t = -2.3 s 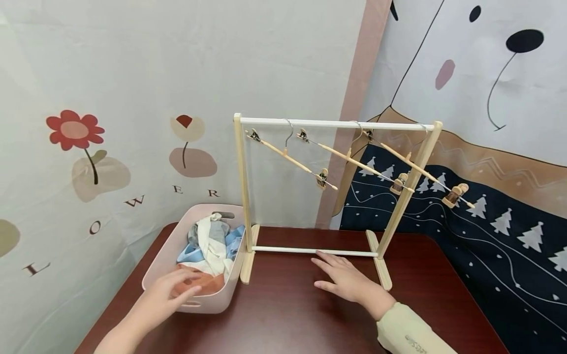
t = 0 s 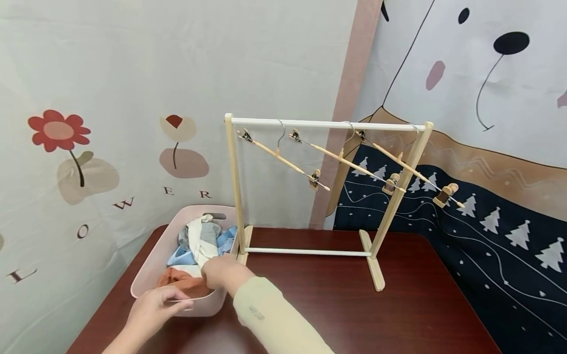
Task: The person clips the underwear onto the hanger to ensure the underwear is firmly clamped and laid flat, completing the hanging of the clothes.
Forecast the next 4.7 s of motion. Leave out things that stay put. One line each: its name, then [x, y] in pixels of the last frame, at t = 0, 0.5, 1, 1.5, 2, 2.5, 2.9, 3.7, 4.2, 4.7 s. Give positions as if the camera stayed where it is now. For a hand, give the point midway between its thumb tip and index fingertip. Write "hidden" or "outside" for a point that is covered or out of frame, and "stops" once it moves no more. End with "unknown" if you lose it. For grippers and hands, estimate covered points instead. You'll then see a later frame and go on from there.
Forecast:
orange underwear with white waistband: [186, 281] [193, 271] [207, 251] [243, 224] [296, 251] [303, 276] [305, 281] [310, 280] [319, 279] [319, 280]
left hand: [182, 305] [183, 305] [183, 305] [184, 304] [184, 305] [183, 305] [184, 304] [247, 299] [291, 291] [297, 289]
right hand: [200, 284] [200, 254] [221, 223] [265, 204] [297, 220] [310, 249] [315, 261] [327, 285] [305, 324] [305, 327]

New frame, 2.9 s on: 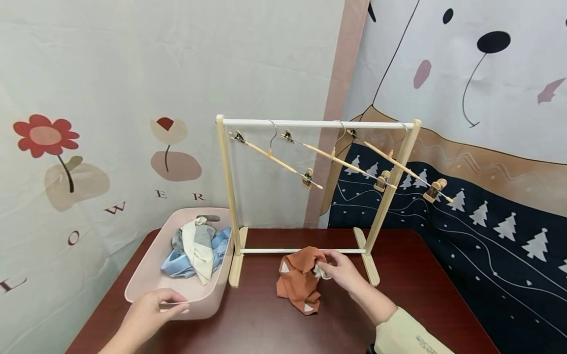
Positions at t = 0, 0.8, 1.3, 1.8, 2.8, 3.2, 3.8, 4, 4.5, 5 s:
orange underwear with white waistband: [299, 279] [306, 278] [314, 277] [314, 278] [302, 293] [307, 295] [298, 302] [294, 300] stops
left hand: [180, 308] [243, 300] [287, 290] [293, 288] [268, 285] [299, 293] [275, 288] [264, 282] [257, 282] [256, 270]
right hand: [310, 259] [323, 283] [302, 323] [302, 326] [325, 313] [322, 310] [322, 305] [323, 300] [325, 301] [318, 285]

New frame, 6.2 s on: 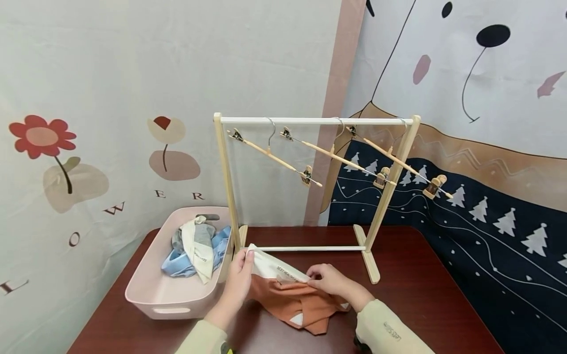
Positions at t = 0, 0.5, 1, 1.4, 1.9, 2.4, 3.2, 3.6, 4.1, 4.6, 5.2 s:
orange underwear with white waistband: [294, 296] [299, 289] [295, 279] [297, 293] [302, 299] [308, 296] [313, 284] [312, 280] [304, 269] [304, 290] [305, 296]
left hand: [247, 253] [243, 252] [243, 252] [238, 249] [254, 260] [249, 263] [246, 268] [244, 262] [237, 242] [242, 252] [248, 263]
right hand: [299, 282] [311, 276] [316, 263] [323, 289] [332, 279] [335, 273] [346, 250] [346, 246] [351, 237] [348, 245] [342, 263]

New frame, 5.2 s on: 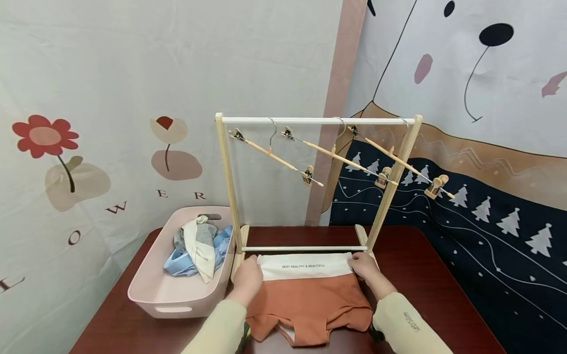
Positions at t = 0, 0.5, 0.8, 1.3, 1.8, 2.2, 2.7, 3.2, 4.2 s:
left hand: [249, 262] [251, 261] [265, 269] [275, 288] [277, 312] [289, 346] [292, 340] unknown
right hand: [344, 263] [343, 264] [329, 268] [316, 288] [320, 309] [317, 336] [315, 329] [325, 340] [345, 321]

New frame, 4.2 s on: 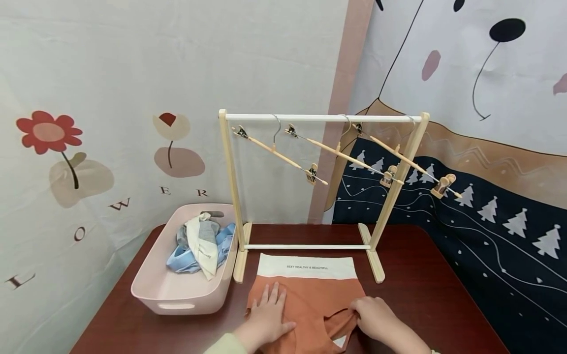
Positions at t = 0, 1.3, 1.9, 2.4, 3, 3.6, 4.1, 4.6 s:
left hand: [284, 308] [285, 306] [289, 312] [267, 251] [222, 179] [228, 184] stops
right hand: [348, 319] [327, 315] [334, 322] [312, 255] [276, 160] [278, 163] [280, 160] [288, 165]

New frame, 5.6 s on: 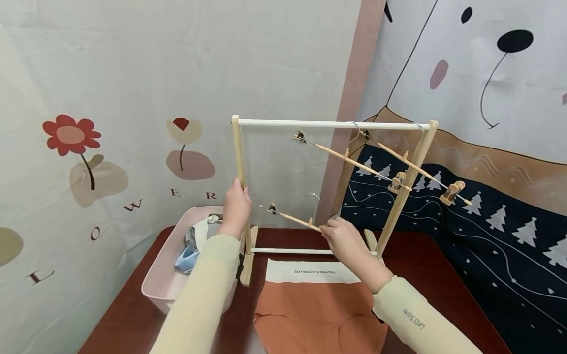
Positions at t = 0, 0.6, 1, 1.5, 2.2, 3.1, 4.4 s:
wooden clip hanger: [310, 226] [315, 250] [317, 254] [315, 259] stops
left hand: [237, 187] [237, 187] [237, 187] [237, 187] [237, 188] [254, 215] [276, 263]
right hand: [314, 234] [323, 254] [323, 259] [320, 261] stops

